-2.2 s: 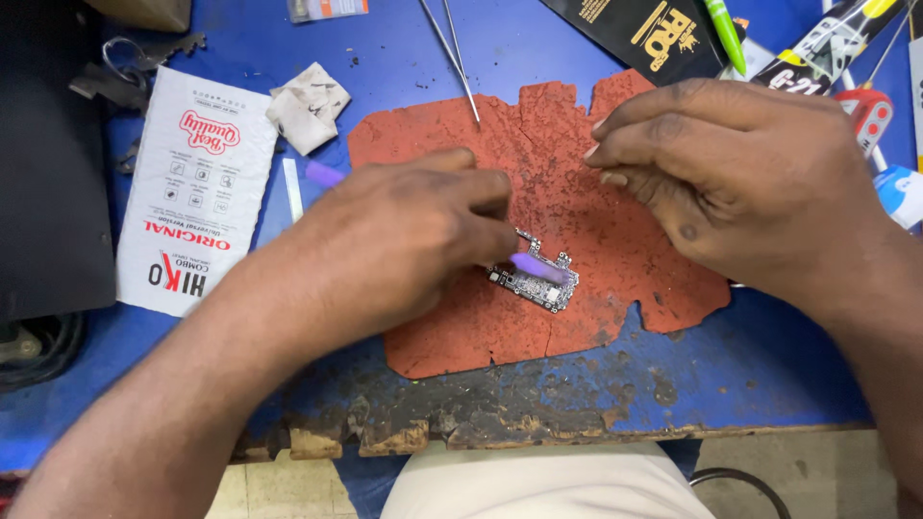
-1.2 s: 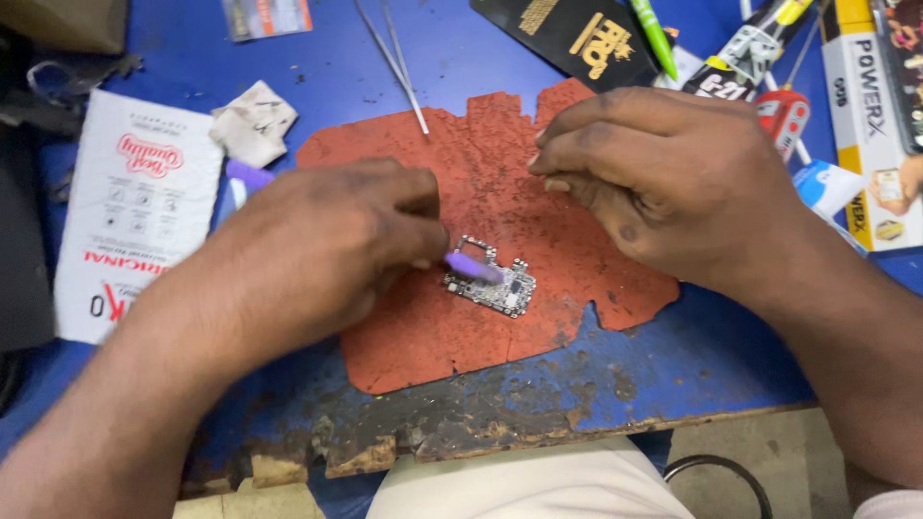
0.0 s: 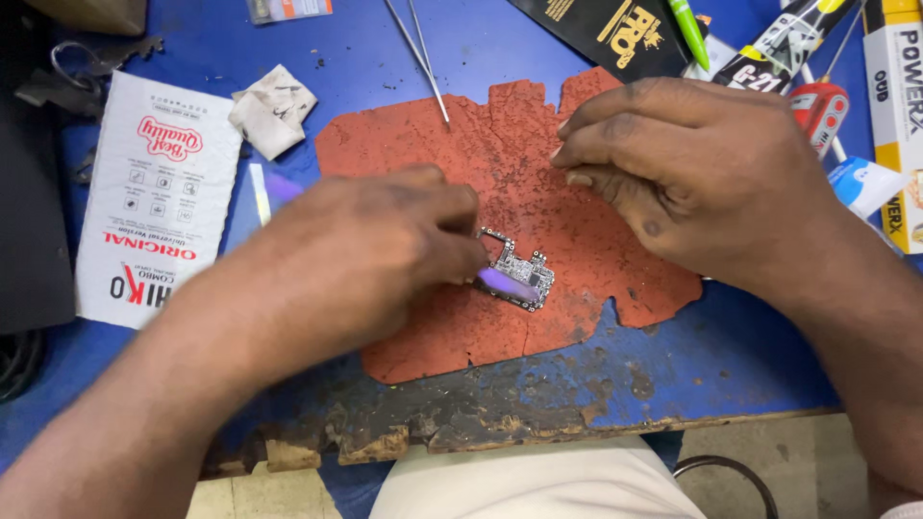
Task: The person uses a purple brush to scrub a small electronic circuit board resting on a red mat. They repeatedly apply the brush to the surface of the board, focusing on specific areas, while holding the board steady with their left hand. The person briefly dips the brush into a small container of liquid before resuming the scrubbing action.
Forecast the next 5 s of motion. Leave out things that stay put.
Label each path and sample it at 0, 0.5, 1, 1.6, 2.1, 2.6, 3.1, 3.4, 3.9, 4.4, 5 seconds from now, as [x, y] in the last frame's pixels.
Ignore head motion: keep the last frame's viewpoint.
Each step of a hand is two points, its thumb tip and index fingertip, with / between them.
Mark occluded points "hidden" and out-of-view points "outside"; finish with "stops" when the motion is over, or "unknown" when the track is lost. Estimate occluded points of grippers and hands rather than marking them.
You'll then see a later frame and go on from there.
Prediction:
purple brush: [499, 283] [503, 261] [501, 248] [503, 255] [506, 267] [526, 286] [519, 278] [520, 286] [497, 273] [499, 273] [508, 283]
left hand: [416, 273]/[462, 260] [433, 261]/[473, 252] [438, 253]/[474, 243] [437, 258]/[479, 249] [444, 267]/[484, 255] [448, 278]/[476, 270] [438, 277]/[470, 267] [443, 283]/[477, 271] [424, 278]/[472, 263] [433, 276]/[468, 266] [443, 280]/[471, 268]

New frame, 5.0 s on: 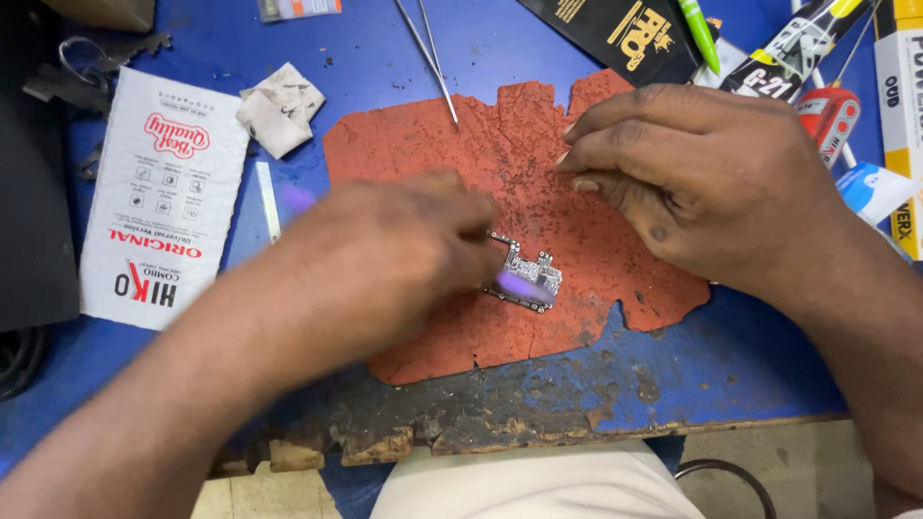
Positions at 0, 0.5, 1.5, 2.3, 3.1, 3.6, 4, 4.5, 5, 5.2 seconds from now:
purple brush: [516, 285] [522, 268] [521, 280] [515, 285] [487, 274] [498, 290] [479, 282] [493, 283] [483, 271] [525, 294]
left hand: [451, 281]/[479, 269] [445, 266]/[480, 261] [451, 277]/[485, 265] [448, 282]/[478, 267] [426, 277]/[460, 265] [418, 285]/[454, 275] [398, 279]/[440, 270] [407, 288]/[448, 275] [422, 284]/[456, 269] [440, 299]/[477, 281]

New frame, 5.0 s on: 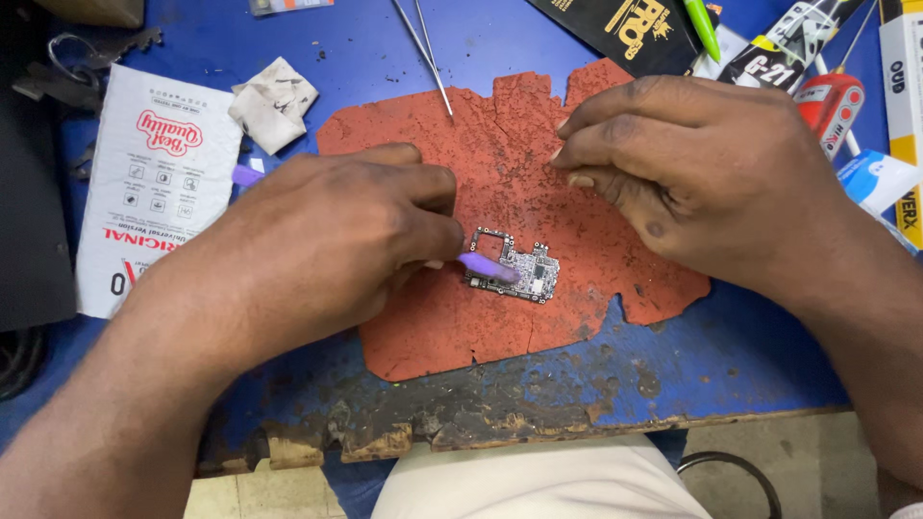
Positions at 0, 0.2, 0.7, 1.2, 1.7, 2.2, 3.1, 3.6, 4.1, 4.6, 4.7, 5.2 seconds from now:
purple brush: [480, 264] [523, 286] [501, 258] [529, 263] [534, 261] [504, 249] [516, 265] [525, 270] [508, 257] [524, 252] [524, 251] [510, 251]
left hand: [419, 278]/[453, 262] [438, 292]/[475, 274] [441, 267]/[473, 257] [459, 274]/[482, 263] [467, 273]/[490, 259] [447, 263]/[475, 249] [451, 272]/[485, 256] [457, 279]/[477, 269] [455, 267]/[479, 253] [460, 265]/[472, 254] [459, 266]/[472, 254] [451, 269]/[471, 260]

